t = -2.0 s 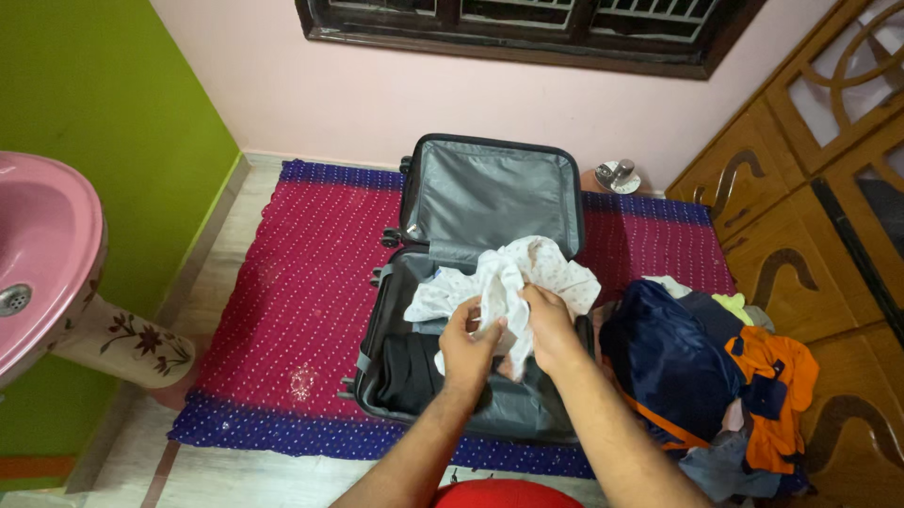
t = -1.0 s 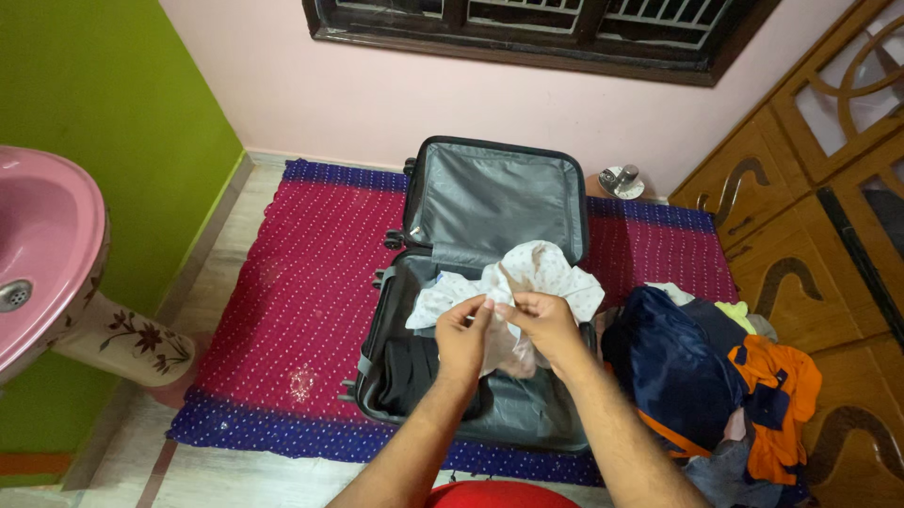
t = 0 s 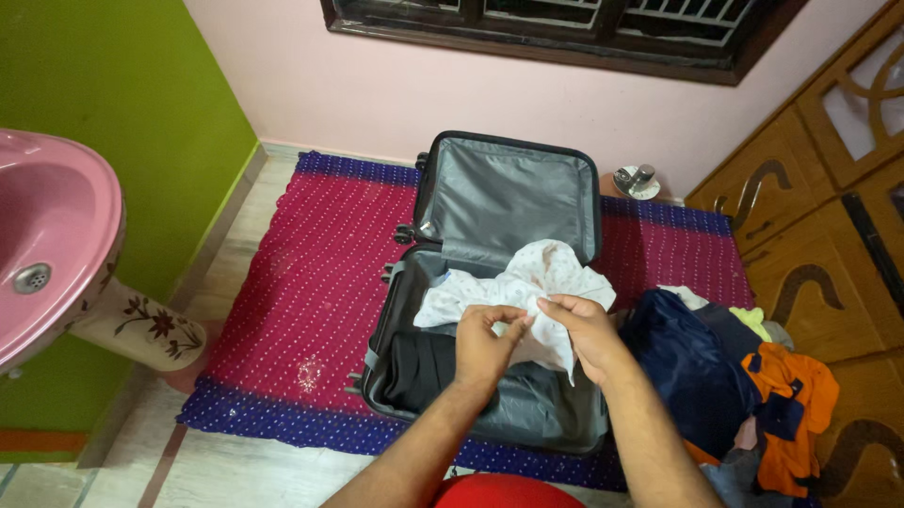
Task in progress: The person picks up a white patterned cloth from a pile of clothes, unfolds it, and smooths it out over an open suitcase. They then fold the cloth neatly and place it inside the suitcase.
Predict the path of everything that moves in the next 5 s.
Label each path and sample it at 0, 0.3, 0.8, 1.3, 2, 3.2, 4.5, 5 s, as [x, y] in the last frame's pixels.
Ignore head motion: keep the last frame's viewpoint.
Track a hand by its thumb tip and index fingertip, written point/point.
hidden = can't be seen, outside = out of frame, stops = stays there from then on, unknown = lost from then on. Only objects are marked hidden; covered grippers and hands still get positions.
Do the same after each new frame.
left hand: [527, 323]/[520, 316] [512, 316]/[509, 311] [513, 318]/[512, 307] [513, 315]/[507, 312] [514, 317]/[517, 318] [506, 322]/[516, 325] [514, 355]/[522, 357] [506, 329]/[505, 337]
right hand: [544, 304]/[534, 306] [527, 317]/[522, 283] [525, 311]/[529, 287] [523, 309]/[537, 283] [524, 311]/[551, 287] [521, 322]/[536, 296] [516, 332]/[513, 319] [511, 368]/[505, 360]

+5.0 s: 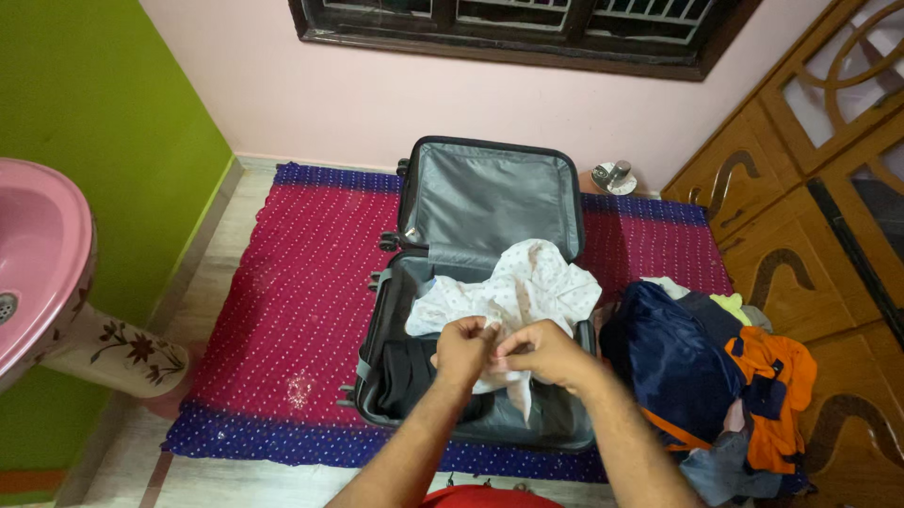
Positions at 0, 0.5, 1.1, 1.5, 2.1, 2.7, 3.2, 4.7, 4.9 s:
white patterned shirt: [508, 303] [503, 309] [502, 321] [498, 327] [504, 343] [511, 354] [494, 345] [543, 220] [577, 158]
left hand: [497, 327]/[496, 335] [527, 385]/[523, 381] [488, 333]/[487, 341] [532, 376]/[528, 370] [466, 295]/[476, 319] [521, 336]/[506, 329] [472, 275]/[477, 269] [542, 137]/[526, 81] unknown
right hand: [504, 365]/[498, 357] [508, 333]/[515, 323] [503, 373]/[499, 366] [496, 322]/[513, 318] [504, 326]/[501, 312] [498, 290]/[497, 303] [489, 292]/[496, 293] [641, 62]/[653, 68] outside

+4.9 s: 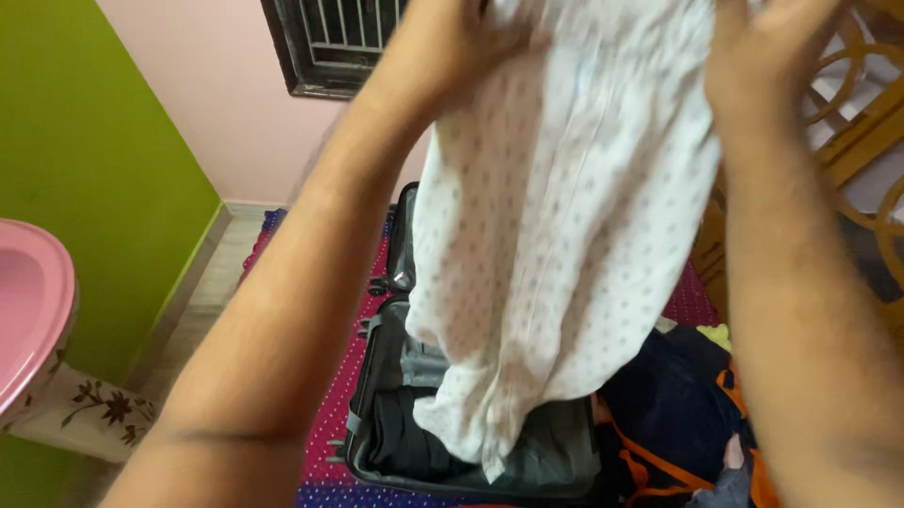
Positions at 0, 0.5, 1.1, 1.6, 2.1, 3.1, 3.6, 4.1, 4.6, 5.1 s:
white patterned shirt: [554, 212] [531, 237] [489, 322] [488, 363] [489, 366] [502, 351] [493, 354] [492, 354] [488, 346] [505, 365]
right hand: [702, 19]/[722, 20] [612, 98]/[637, 89] [523, 274]/[527, 264] [499, 294]/[502, 284] [502, 300]/[500, 285] [547, 286]/[542, 273] [552, 276]/[554, 261] [557, 277]/[561, 262] [574, 275]/[582, 260] [569, 277]/[574, 264]

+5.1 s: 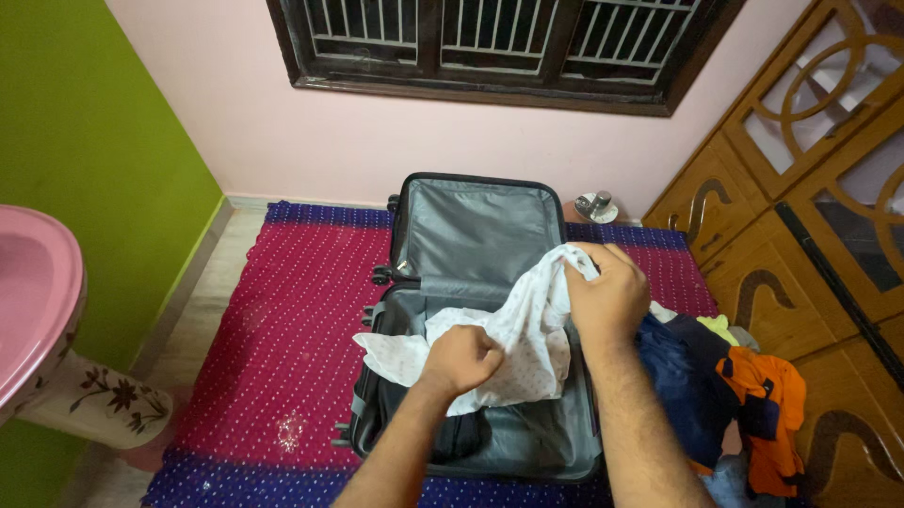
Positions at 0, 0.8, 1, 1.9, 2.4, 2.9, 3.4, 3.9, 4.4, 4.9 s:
white patterned shirt: [508, 341] [492, 333] [499, 330] [510, 287] [499, 323] [497, 336] [519, 333] [531, 289] [496, 375] [483, 377]
left hand: [496, 356]/[491, 357] [463, 333]/[463, 321] [455, 321]/[457, 312] [471, 288]/[463, 274] [437, 318]/[448, 300] [446, 340]/[444, 327] [446, 351]/[437, 343] [416, 228]/[410, 225] [416, 322]/[412, 307] [386, 345]/[358, 338]
right hand: [569, 255]/[574, 242] [550, 274]/[550, 260] [577, 265]/[579, 251] [608, 220]/[607, 205] [550, 314]/[549, 278] [580, 298]/[571, 276] [628, 280]/[626, 265] [645, 284]/[641, 260] [584, 402]/[571, 394] [574, 427]/[575, 416]

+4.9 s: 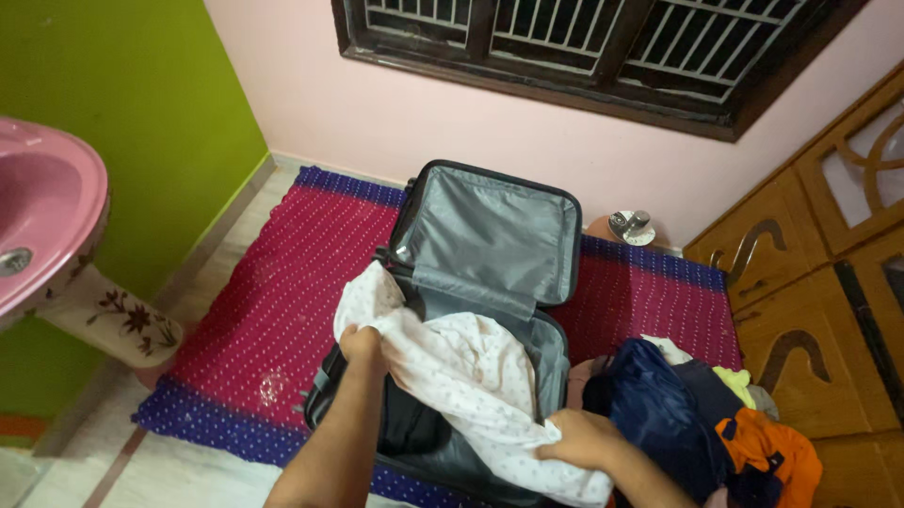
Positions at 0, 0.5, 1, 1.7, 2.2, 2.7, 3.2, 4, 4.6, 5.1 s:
white patterned shirt: [463, 381] [455, 388] [448, 375] [457, 347] [472, 303] [472, 319] [475, 320] [562, 86] [488, 260] [485, 308]
left hand: [378, 327]/[354, 315] [375, 353]/[360, 326] [390, 342]/[380, 306] [402, 321]/[393, 280] [392, 304]/[378, 260] [396, 296]/[380, 257] [388, 279]/[370, 247] [417, 15]/[408, 2] [381, 189]/[368, 160] [358, 271]/[333, 238]
right hand: [541, 455]/[546, 443] [510, 438]/[535, 438] [513, 327]/[520, 334] [494, 322]/[491, 305] [523, 322]/[550, 308] [506, 385]/[510, 356] [536, 414]/[535, 392] [741, 11]/outside [557, 381]/[557, 365] [512, 411]/[519, 396]

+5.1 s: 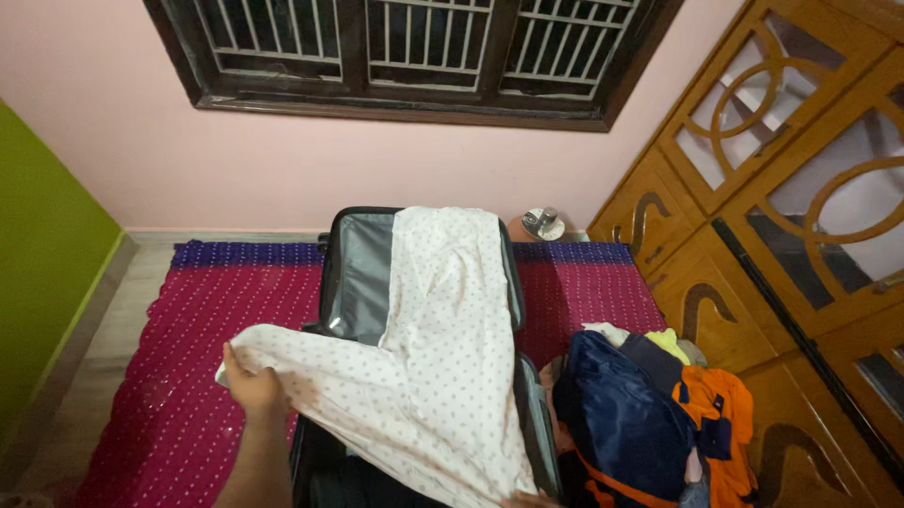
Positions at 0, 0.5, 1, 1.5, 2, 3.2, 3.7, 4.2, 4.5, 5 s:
white patterned shirt: [431, 367] [431, 368] [449, 334] [450, 319] [442, 320] [447, 298] [443, 301] [446, 306] [448, 311] [444, 317]
left hand: [271, 369]/[228, 340] [323, 322]/[291, 282] [428, 284]/[420, 255] [462, 301]/[467, 271] [472, 314]/[466, 279] [461, 320]/[441, 306] [463, 314]/[437, 293] [448, 319]/[434, 284] [449, 339]/[432, 304] [439, 431]/[435, 392]
right hand: [491, 471]/[492, 450] [635, 432]/[650, 407] [479, 397]/[479, 360] [463, 384]/[463, 344] [457, 370]/[458, 331] [405, 294]/[411, 270] [449, 279]/[451, 257] [458, 311]/[458, 285] [461, 339]/[460, 306] [450, 432]/[443, 391]

